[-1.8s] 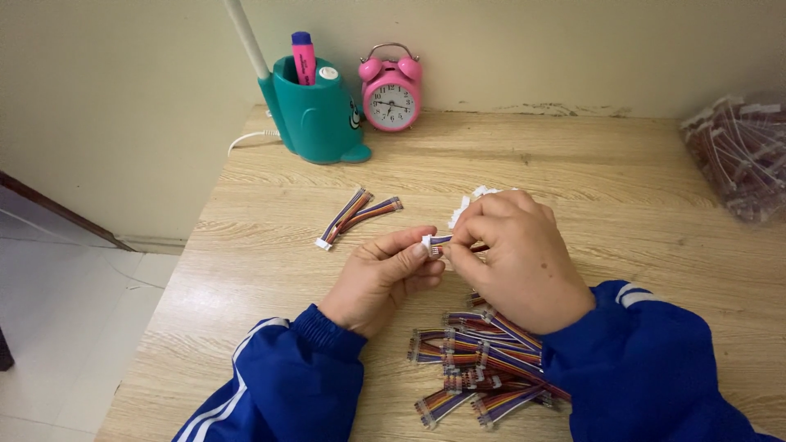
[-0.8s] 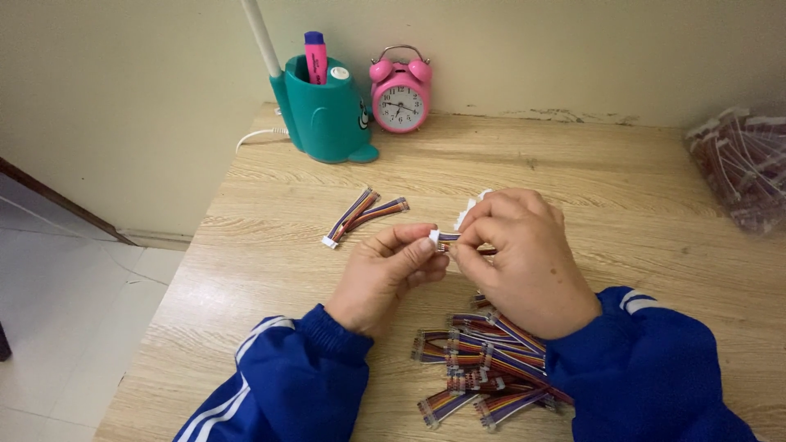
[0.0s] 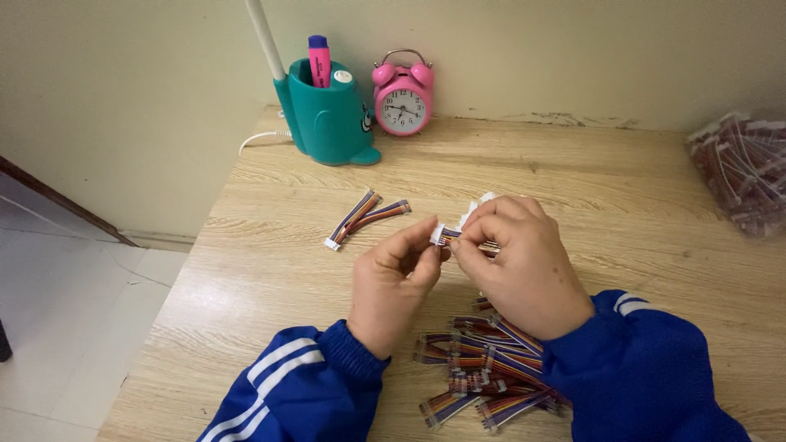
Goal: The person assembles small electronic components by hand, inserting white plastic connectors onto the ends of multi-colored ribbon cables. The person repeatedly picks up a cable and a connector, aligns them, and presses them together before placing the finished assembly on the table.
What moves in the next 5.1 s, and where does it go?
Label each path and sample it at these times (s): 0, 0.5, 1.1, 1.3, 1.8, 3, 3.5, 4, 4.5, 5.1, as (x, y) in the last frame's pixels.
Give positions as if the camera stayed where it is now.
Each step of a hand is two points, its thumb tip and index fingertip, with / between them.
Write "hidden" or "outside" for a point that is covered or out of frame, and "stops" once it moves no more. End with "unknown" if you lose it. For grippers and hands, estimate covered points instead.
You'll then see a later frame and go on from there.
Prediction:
ribbon cable with white connector: (456, 237) (454, 236) (453, 237) (455, 234) (454, 236) (456, 238) (454, 240) (457, 240) (456, 239) (466, 252)
left hand: (437, 251)/(434, 218) (432, 250)/(433, 217) (434, 248)/(435, 217) (439, 249)/(438, 216) (429, 239)/(432, 222) (433, 249)/(433, 231) (432, 251)/(433, 235) (440, 256)/(439, 238) (429, 243)/(429, 230) (436, 242)/(435, 228)
right hand: (461, 242)/(467, 258) (458, 243)/(463, 258) (457, 243)/(459, 256) (460, 241)/(462, 251) (458, 242)/(459, 254) (455, 245)/(464, 257) (452, 247)/(460, 255) (457, 247)/(464, 257) (447, 247)/(456, 255) (464, 262)/(461, 259)

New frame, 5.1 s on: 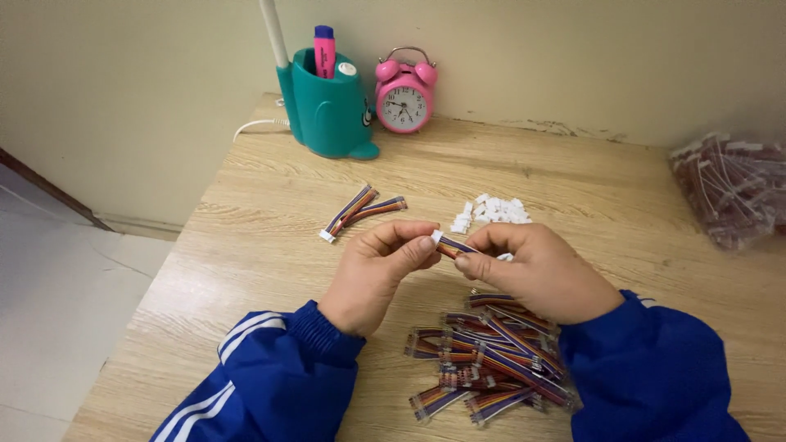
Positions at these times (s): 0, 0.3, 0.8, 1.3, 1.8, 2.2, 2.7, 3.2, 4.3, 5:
ribbon cable with white connector: (464, 252) (467, 256) (470, 255) (472, 255) (462, 243) (473, 269) (468, 274) (464, 279) (448, 253) (449, 252)
left hand: (435, 240)/(434, 226) (438, 249)/(439, 234) (433, 245)/(433, 233) (432, 246)/(433, 238) (433, 240)/(439, 225) (437, 247)/(442, 228) (430, 245)/(437, 231) (423, 247)/(430, 234) (430, 241)/(434, 243) (428, 236)/(437, 243)
right hand: (462, 261)/(459, 258) (457, 267)/(454, 266) (455, 259)/(451, 263) (455, 258)/(454, 261) (454, 250)/(454, 263) (450, 251)/(456, 265) (445, 254)/(447, 266) (437, 259)/(438, 266) stops

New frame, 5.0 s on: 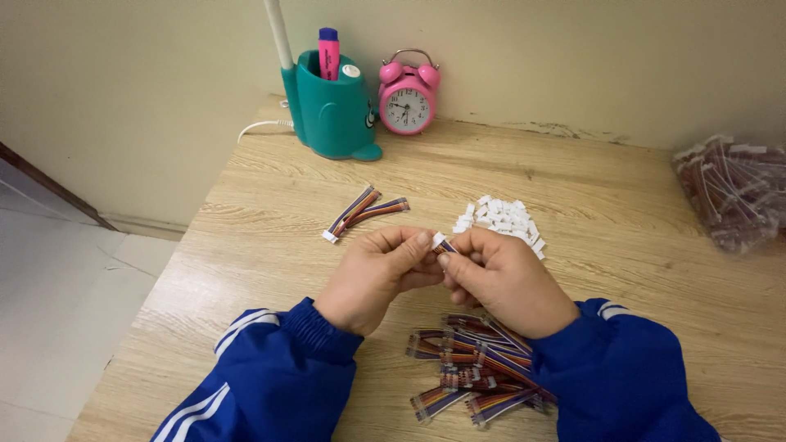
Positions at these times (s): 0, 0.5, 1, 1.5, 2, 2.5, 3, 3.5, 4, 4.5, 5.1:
ribbon cable with white connector: (452, 252) (453, 251) (453, 254) (464, 273) (450, 262) (446, 256) (454, 274) (454, 275) (454, 288) (427, 258) (441, 254)
left hand: (431, 236)/(440, 243) (434, 239)/(437, 249) (438, 244)/(440, 254) (436, 239)/(437, 253) (435, 241)/(437, 246) (437, 243)/(437, 250) (432, 236)/(434, 245) (436, 240)/(438, 243) (438, 240)/(439, 245) (404, 212)/(418, 225) (415, 225)/(425, 229)
right hand: (443, 261)/(445, 268) (446, 261)/(442, 265) (448, 264)/(445, 269) (449, 259)/(447, 268) (439, 263)/(441, 271) (441, 268)/(441, 273) (441, 262)/(439, 272) (436, 268)/(439, 277) (435, 265)/(436, 275) (445, 274)/(440, 278) (478, 259)/(470, 260)

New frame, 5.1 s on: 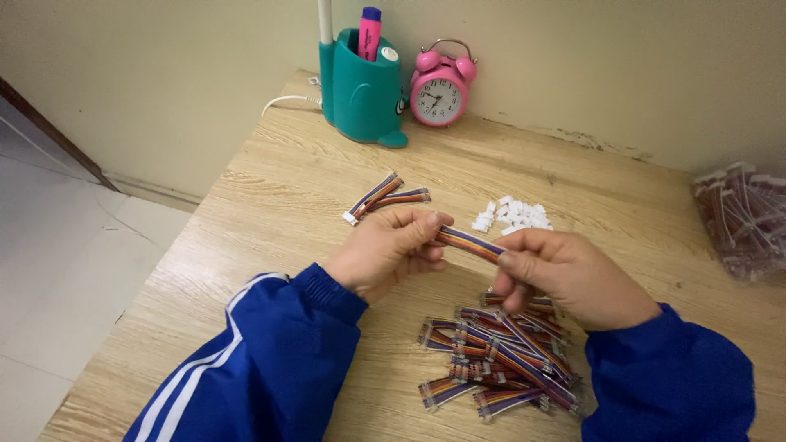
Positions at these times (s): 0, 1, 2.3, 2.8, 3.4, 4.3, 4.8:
ribbon cable with white connector: (474, 246) (494, 229) (388, 172) stops
multi-colored ribbon cable: hidden (522, 302) (531, 305) (620, 314) (595, 283) (575, 280) (573, 283)
left hand: (440, 216)/(448, 222) (439, 221)/(453, 214) (496, 260)/(501, 246) (597, 321)/(597, 309) (574, 302)/(567, 311) (566, 288)/(550, 309) (566, 294)/(553, 310)
right hand: (499, 256)/(489, 257) (535, 240)/(515, 225) (549, 314)/(556, 302) (669, 313)/(644, 268) (676, 266)/(629, 236) (609, 273)/(594, 289) (609, 277)/(595, 289)

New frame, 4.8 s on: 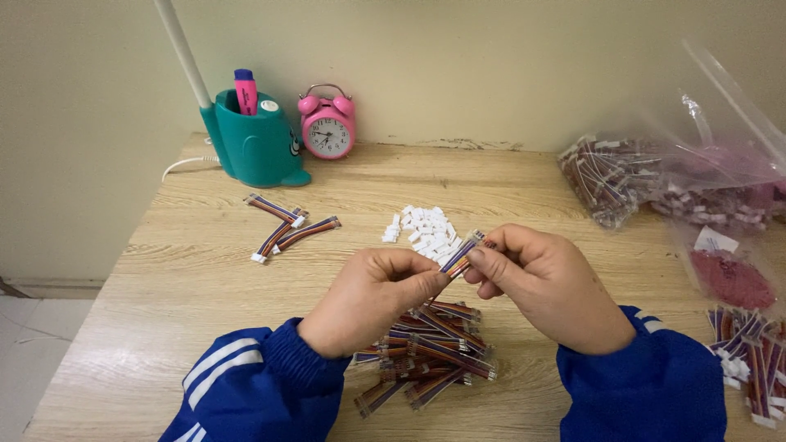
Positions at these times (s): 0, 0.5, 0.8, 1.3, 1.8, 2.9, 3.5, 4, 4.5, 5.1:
multi-colored ribbon cable: (452, 266) (452, 266) (451, 271) (444, 300) (443, 297) (441, 299) (433, 299) (434, 293) (441, 281) (435, 286)
left hand: (446, 278)/(440, 294) (443, 278)/(439, 290) (439, 276)/(433, 293) (428, 299)/(426, 304) (427, 295)/(429, 302) (426, 299)/(423, 302) (420, 299)/(419, 304) (424, 294)/(423, 297) (400, 249)/(414, 272) (422, 284)/(424, 285)
right hand: (474, 254)/(470, 267) (473, 253)/(468, 273) (471, 261)/(473, 277) (446, 306)/(449, 303) (455, 298)/(453, 305) (457, 299)/(459, 312) (443, 296)/(444, 308) (442, 294)/(440, 298) (453, 282)/(445, 291) (447, 287)/(441, 297)

